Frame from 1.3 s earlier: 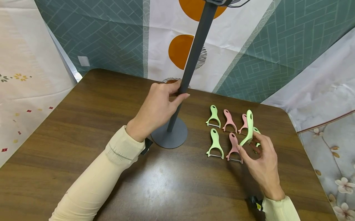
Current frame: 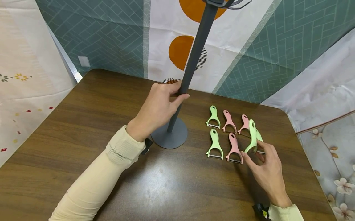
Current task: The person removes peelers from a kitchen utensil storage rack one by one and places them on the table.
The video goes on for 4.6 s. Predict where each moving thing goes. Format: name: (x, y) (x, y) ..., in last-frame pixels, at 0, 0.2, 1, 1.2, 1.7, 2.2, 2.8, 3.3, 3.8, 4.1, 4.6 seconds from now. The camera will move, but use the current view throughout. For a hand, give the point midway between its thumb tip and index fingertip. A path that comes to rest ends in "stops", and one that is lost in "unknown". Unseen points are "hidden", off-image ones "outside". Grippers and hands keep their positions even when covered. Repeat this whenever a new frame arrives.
light green peeler: (254, 139) (254, 140) (251, 146) (251, 146) (251, 148) (251, 150) stops
right hand: (247, 148) (248, 149) (246, 153) (246, 155) (246, 159) (246, 160) (247, 160) (246, 162) (250, 157) (251, 155) (252, 145)

